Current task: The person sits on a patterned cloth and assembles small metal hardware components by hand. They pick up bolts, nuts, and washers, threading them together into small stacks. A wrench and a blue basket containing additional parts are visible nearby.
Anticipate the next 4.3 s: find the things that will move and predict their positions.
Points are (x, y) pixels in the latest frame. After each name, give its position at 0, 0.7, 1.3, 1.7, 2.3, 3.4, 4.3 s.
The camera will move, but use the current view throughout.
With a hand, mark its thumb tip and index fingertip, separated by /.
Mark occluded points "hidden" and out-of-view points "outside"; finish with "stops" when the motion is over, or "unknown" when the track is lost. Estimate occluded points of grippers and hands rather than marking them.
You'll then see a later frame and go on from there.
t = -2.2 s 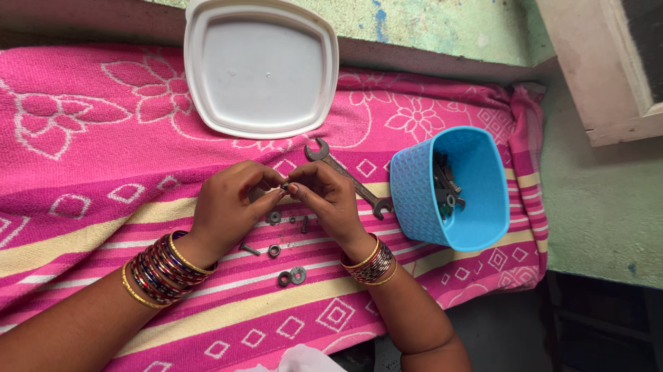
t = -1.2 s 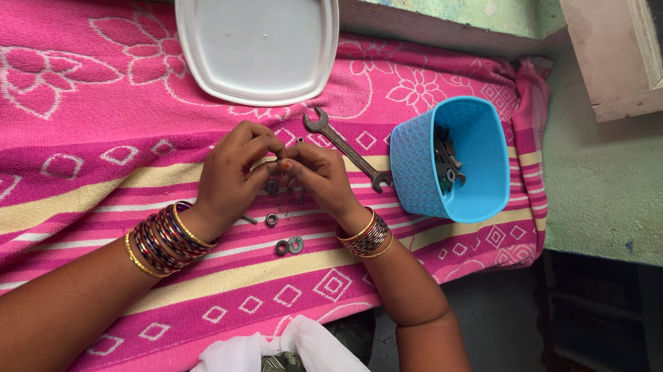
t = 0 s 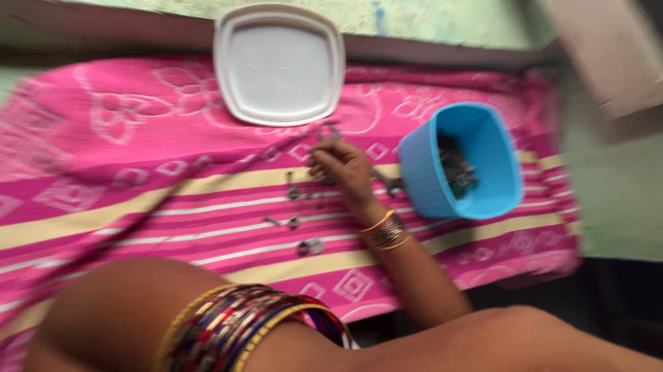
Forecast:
small silver hex nut: (312, 153) (301, 149) (305, 143) (308, 139) (310, 144) (305, 145) (302, 147)
right hand: (321, 157)/(316, 155) (308, 153)/(304, 148) (312, 174)/(310, 169) (309, 144)/(306, 135) (316, 144)/(317, 140) (316, 145)/(305, 145) (310, 144)/(302, 142)

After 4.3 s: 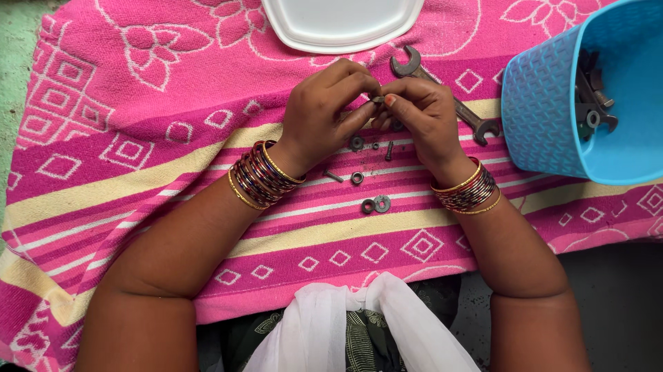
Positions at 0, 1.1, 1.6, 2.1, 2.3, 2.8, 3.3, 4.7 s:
small silver hex nut: (378, 100) (379, 102) (374, 110) (370, 114) (375, 112) (374, 115) (376, 106) (369, 116)
left hand: (376, 106)/(374, 91) (376, 113)/(379, 96) (378, 115)/(379, 101) (373, 116)/(375, 104) (376, 115)/(378, 102) (375, 119)/(378, 105) (377, 114)/(380, 100) (369, 117)/(371, 109)
right hand: (389, 96)/(378, 95) (387, 101)/(376, 101) (381, 112)/(382, 104) (379, 115)/(368, 108) (384, 112)/(369, 104) (382, 115)/(380, 112) (387, 107)/(377, 100) (378, 116)/(377, 116)

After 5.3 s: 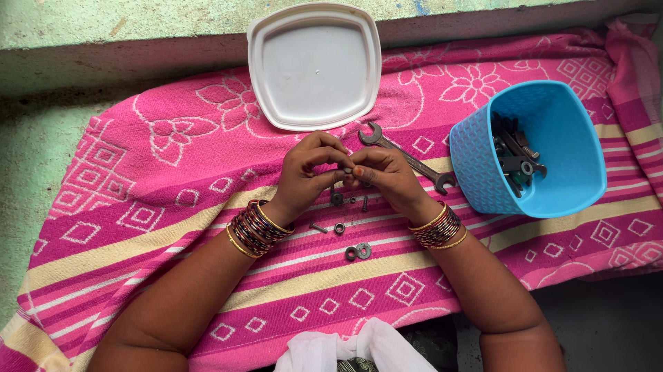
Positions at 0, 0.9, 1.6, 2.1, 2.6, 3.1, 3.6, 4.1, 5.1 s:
small silver hex nut: (348, 170) (352, 158) (358, 161) (357, 167) (355, 167) hidden hidden hidden hidden
left hand: (350, 176)/(350, 165) (348, 163)/(352, 149) (355, 174)/(358, 151) (358, 177)/(352, 161) (353, 178)/(350, 151) (349, 176)/(355, 159) (351, 179)/(346, 160) (343, 168)/(360, 145) (342, 168)/(352, 161)
right hand: (357, 171)/(348, 166) (361, 160)/(357, 161) (364, 163)/(363, 165) (361, 168)/(360, 167) (361, 167)/(360, 165) (358, 171)/(358, 168) (353, 173)/(352, 169) (353, 163)/(344, 158) (490, 127)/(498, 131)

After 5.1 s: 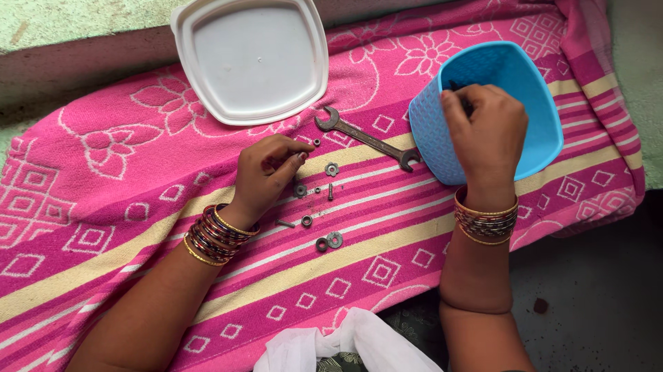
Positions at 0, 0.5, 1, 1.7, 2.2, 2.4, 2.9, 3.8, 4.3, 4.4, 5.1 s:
thick dark metal nut: (321, 245) (321, 245) (316, 220) (309, 185) (318, 162) (317, 164) (319, 161) (319, 164) (320, 167) (318, 164) (318, 171)
thin metal bolt: (306, 153) (306, 153) (305, 155) (303, 158) (308, 163) (309, 163) (310, 162) (312, 167) (312, 169) (310, 165) (311, 174)
left hand: (300, 156)/(310, 146) (302, 157)/(309, 148) (301, 161)/(307, 152) (301, 161)/(309, 154) (310, 169)/(311, 150) (309, 167)/(311, 151) (310, 168)/(317, 145) (316, 173)/(308, 160) (313, 174)/(311, 161) (312, 174)/(310, 158) (319, 180)/(317, 165)
right hand: (446, 95)/(455, 98) (428, 94)/(442, 97) (325, 254)/(321, 236) (316, 185)/(306, 174) (326, 157)/(321, 153) (326, 159)/(319, 155) (325, 159)/(321, 150) (323, 166)/(326, 159) (328, 161)/(330, 158) (328, 160)/(329, 157) (323, 175)/(324, 163)

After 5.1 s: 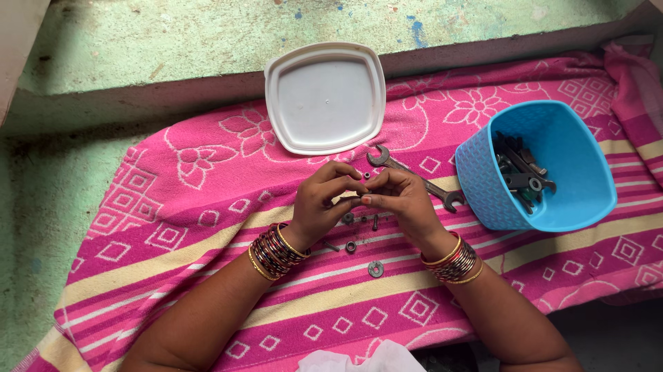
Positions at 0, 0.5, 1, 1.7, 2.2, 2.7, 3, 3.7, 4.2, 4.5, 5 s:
right hand: (367, 199)/(368, 188) (373, 195)/(368, 185) (371, 195)/(367, 188) (370, 189)/(367, 181) (370, 187)/(364, 182) (370, 187)/(361, 179) (364, 192)/(361, 182) (370, 188)/(363, 183) (365, 187)/(362, 176) (367, 186)/(364, 175) (375, 187)/(371, 178)

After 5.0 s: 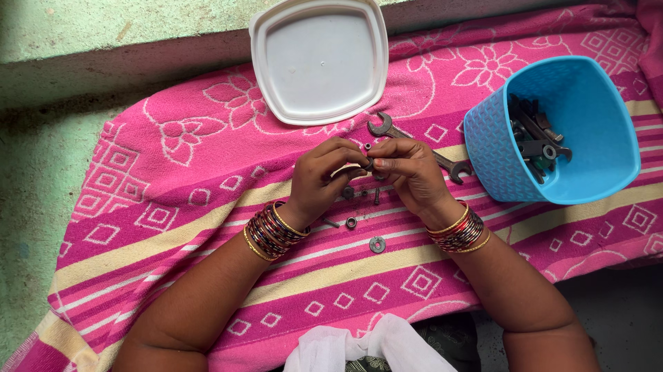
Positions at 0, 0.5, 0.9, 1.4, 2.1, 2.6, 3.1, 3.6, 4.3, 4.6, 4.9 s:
thin metal bolt: (365, 167) (359, 158) (353, 156) (356, 159) (360, 164) (356, 159) (356, 162) (355, 162) (357, 162) stops
left hand: (358, 172)/(365, 161) (357, 162)/(361, 151) (360, 165)/(360, 147) (359, 166)/(360, 153) (361, 168)/(365, 156) (356, 164)/(363, 150) (360, 168)/(363, 156) stops
right hand: (379, 162)/(374, 152) (374, 162)/(371, 153) (371, 164)/(370, 157) (368, 167)/(372, 156) (374, 158)/(375, 161) (369, 163)/(373, 157) (368, 162)/(372, 160) (369, 162)/(371, 159) (372, 162)/(370, 160) (372, 165)/(380, 159) (389, 169)/(385, 170)

